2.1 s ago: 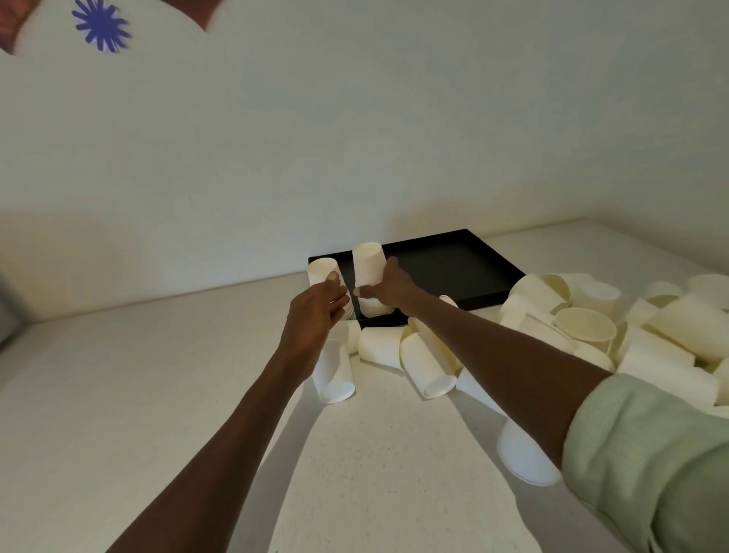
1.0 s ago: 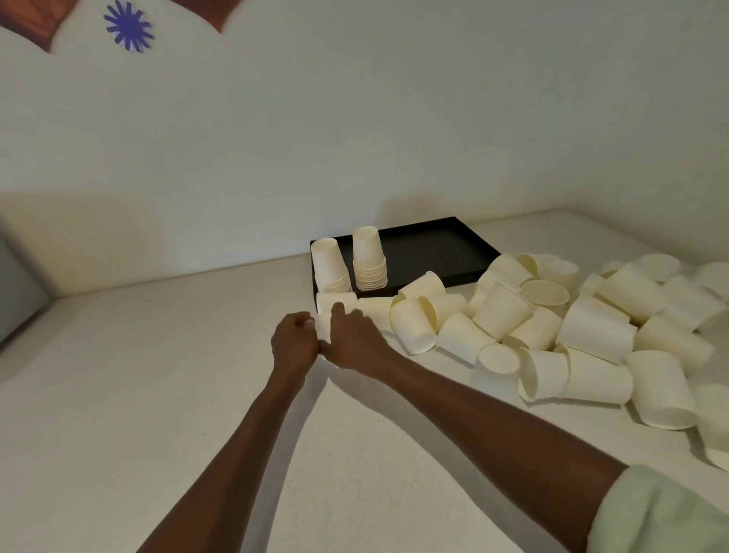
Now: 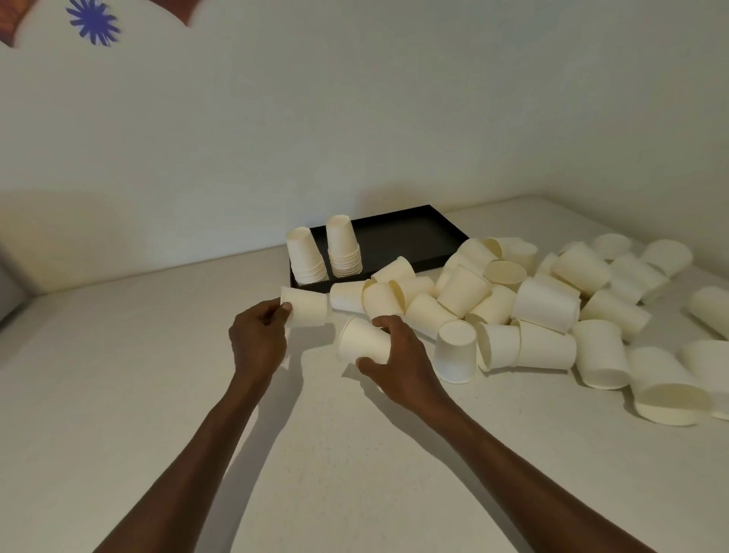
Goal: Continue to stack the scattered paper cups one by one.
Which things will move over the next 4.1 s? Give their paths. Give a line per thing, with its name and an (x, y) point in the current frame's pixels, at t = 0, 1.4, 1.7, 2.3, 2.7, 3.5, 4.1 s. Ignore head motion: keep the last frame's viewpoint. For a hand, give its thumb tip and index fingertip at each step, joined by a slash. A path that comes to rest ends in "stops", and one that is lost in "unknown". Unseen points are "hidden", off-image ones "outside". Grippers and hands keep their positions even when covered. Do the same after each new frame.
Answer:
stack of white paper cups: (364, 342) (592, 359) (577, 372) (546, 391) (560, 381) (621, 375) (649, 365)
white paper cup: (304, 307) (445, 406) (408, 486) (476, 392) (454, 355) hidden hidden
left hand: (282, 304)/(282, 298) (447, 399)/(412, 363) (422, 456)/(369, 404) (461, 356)/(441, 352) (432, 341)/(402, 336) (598, 339)/(600, 357) (525, 277)/(499, 270)
right hand: (355, 358)/(374, 319) (566, 376)/(582, 327) (549, 389)/(563, 340) (523, 410)/(528, 346) (535, 403)/(543, 343) (561, 394)/(586, 319) (611, 386)/(640, 322)

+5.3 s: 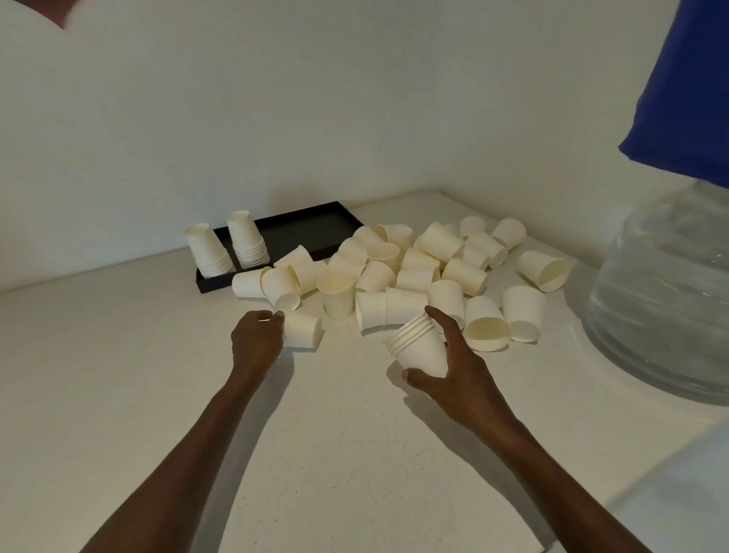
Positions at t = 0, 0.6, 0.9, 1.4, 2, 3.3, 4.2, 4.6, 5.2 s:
stack of white paper cups: (420, 347) (389, 338) (397, 334) (414, 330) (408, 329) (416, 341) (422, 332) (442, 341) (462, 343)
white paper cup: (337, 293) (337, 293) (337, 293) (318, 264) hidden hidden hidden hidden hidden
white paper cup: (371, 310) (371, 310) (371, 310) (371, 310) hidden (398, 324) hidden hidden hidden
left hand: (277, 313)/(268, 315) (365, 311)/(375, 304) (340, 292)/(343, 280) (321, 277)/(320, 267) (376, 299)/(379, 294) (387, 311)/(390, 307) (388, 301)/(392, 289) (421, 272)/(422, 263) (437, 281)/(434, 271)
right hand: (399, 370)/(428, 308) (374, 366)/(401, 301) (383, 360)/(407, 298) (399, 355)/(425, 297) (393, 359)/(423, 297) (406, 372)/(431, 311) (413, 368)/(442, 309) (431, 366)/(461, 319) (451, 367)/(479, 323)

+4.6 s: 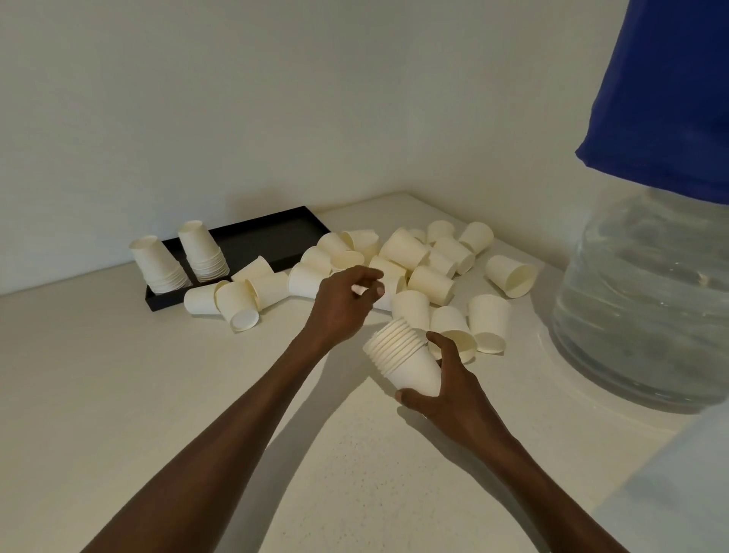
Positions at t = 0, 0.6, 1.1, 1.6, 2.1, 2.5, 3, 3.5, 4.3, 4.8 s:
stack of white paper cups: (404, 358) (425, 359) (420, 356) (496, 346) (529, 346) (529, 346) (491, 352) (544, 357) (484, 332) (357, 277)
white paper cup: (411, 310) (401, 309) (402, 329) hidden hidden hidden hidden hidden hidden hidden
white paper cup: (453, 331) (453, 331) (453, 331) (462, 333) (471, 335) (430, 298) (456, 325) hidden hidden hidden
white paper cup: (490, 323) (490, 323) (490, 323) (490, 323) (490, 323) (490, 323) (490, 323) (535, 312) (466, 296) hidden
left hand: (381, 285)/(382, 275) (400, 293)/(398, 282) (398, 318)/(400, 314) (440, 288)/(433, 290) (476, 329)/(479, 316) (421, 286)/(421, 276) (458, 320)/(474, 321) (518, 302)/(526, 288) (451, 287)/(469, 277) (343, 262)/(327, 253)
right hand: (393, 387)/(424, 333) (414, 386)/(443, 337) (406, 390)/(442, 330) (482, 378)/(523, 321) (512, 372)/(556, 328) (510, 378)/(552, 332) (480, 387)/(512, 332) (524, 384)/(569, 344) (464, 370)/(504, 315) (359, 303)/(387, 253)

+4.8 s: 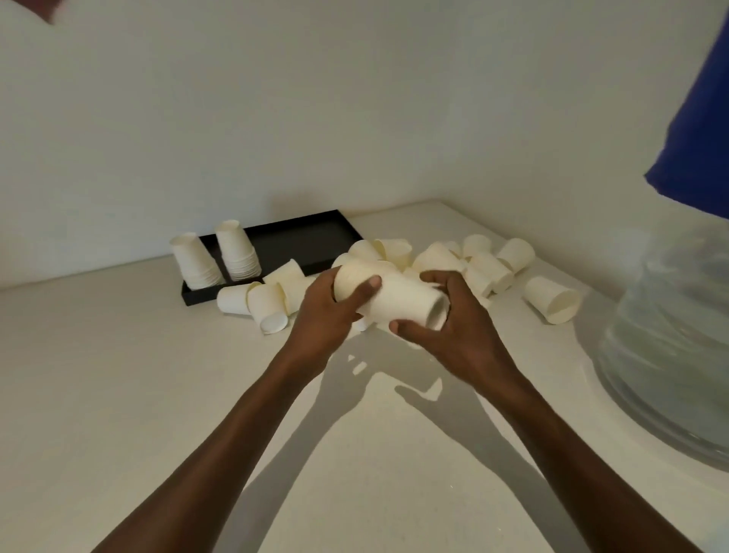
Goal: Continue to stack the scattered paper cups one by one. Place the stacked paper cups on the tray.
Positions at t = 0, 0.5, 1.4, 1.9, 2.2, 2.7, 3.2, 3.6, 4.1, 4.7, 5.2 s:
stack of white paper cups: (391, 294) (303, 221) (282, 239) (275, 241) stops
stack of white paper cups: (235, 300) (235, 300) (235, 300) (235, 300) (232, 304) (189, 329) (208, 321) (208, 322) (201, 324) (203, 331) (201, 322)
white paper cup: (268, 308) (268, 308) (268, 308) (268, 308) (261, 310) (239, 311) (216, 271) hidden hidden hidden hidden
white paper cup: (300, 293) (300, 293) (300, 293) (300, 293) (300, 293) (300, 293) (300, 293) (300, 293) (284, 300) (204, 291) hidden
left hand: (377, 278)/(360, 266) (275, 213)/(292, 226) (256, 235)/(263, 237) (227, 307)/(246, 274) (242, 325)/(240, 293) (214, 342)/(177, 310) (236, 323)/(203, 296) (232, 326)/(192, 301) (233, 323)/(182, 303) stops
right hand: (391, 323)/(423, 272) (283, 218)/(293, 194) (262, 230)/(276, 219) (270, 223)/(289, 222) (237, 300)/(253, 284) (235, 334)/(230, 296) (198, 276)/(231, 236) (199, 324)/(227, 293) (292, 307)/(284, 297) (195, 295)/(216, 284) (270, 269)/(286, 252)

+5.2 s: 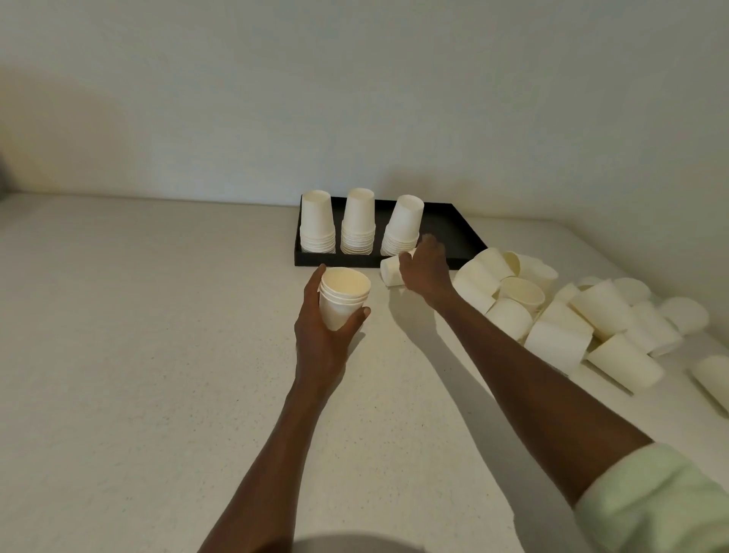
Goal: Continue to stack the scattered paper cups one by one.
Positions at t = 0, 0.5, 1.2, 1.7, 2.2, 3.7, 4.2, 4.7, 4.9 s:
stack of white paper cups: (343, 298) (348, 299) (388, 311) (441, 323) (425, 322) (417, 317) (429, 320) (432, 321) (445, 326)
white paper cup: (395, 270) (395, 254) hidden hidden hidden hidden hidden hidden hidden
white paper cup: (508, 319) (508, 319) (508, 319) (496, 326) (492, 300) hidden hidden hidden hidden
white paper cup: (468, 295) (468, 295) (468, 295) (468, 295) (468, 295) (469, 257) (436, 300) hidden hidden
left hand: (367, 309)/(324, 268) (371, 312)/(329, 268) (407, 327)/(369, 273) (463, 343)/(429, 293) (447, 339)/(408, 288) (439, 331)/(401, 288) (451, 342)/(413, 293) (451, 345)/(416, 291) (464, 349)/(427, 293)
right hand: (404, 255)/(422, 241) (413, 250)/(416, 242) (443, 284)/(438, 277) (502, 312)/(527, 303) (509, 280)/(513, 266) (448, 266)/(493, 227) (447, 304)/(459, 291) (572, 370)/(574, 338) (559, 382)/(564, 340)

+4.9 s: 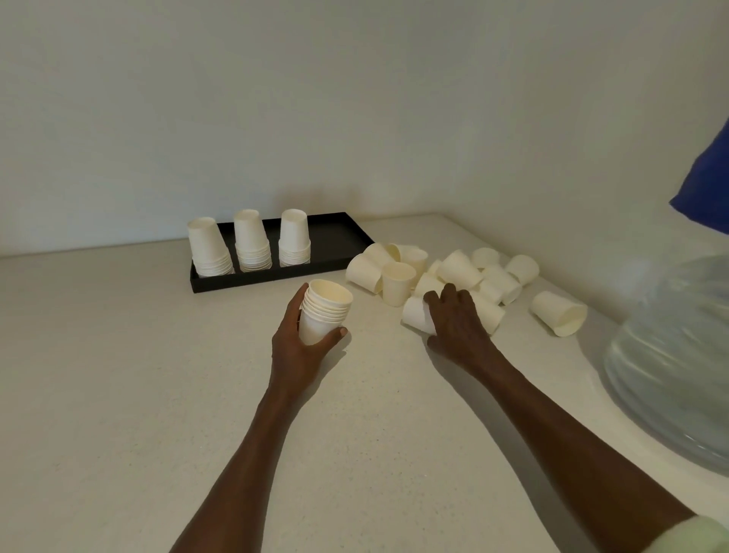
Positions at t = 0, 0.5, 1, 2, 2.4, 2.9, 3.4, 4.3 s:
stack of white paper cups: (323, 311) (381, 311) (402, 316) (392, 320) (391, 313) (392, 314) (391, 316) (387, 311)
white paper cup: (421, 315) (426, 272) hidden hidden hidden hidden hidden hidden
white paper cup: (489, 314) (489, 314) (489, 314) (489, 314) (480, 304) (467, 292) (401, 283) hidden
white paper cup: (429, 285) hidden hidden (408, 279) hidden hidden hidden hidden
white paper cup: hidden hidden hidden hidden (479, 299) (479, 299) (479, 299) (452, 260)
left hand: (344, 327)/(308, 288) (398, 328)/(372, 285) (419, 337)/(389, 293) (412, 334)/(384, 297) (412, 330)/(374, 292) (412, 332)/(378, 293) (409, 328)/(375, 300) (410, 325)/(371, 292)
right hand: (434, 339)/(432, 304) (423, 285)/(418, 240) (432, 275)/(445, 243) (392, 293)/(412, 255) (437, 300)/(462, 275) (454, 302)/(474, 256) (391, 291)/(406, 262) (418, 280)/(442, 235)

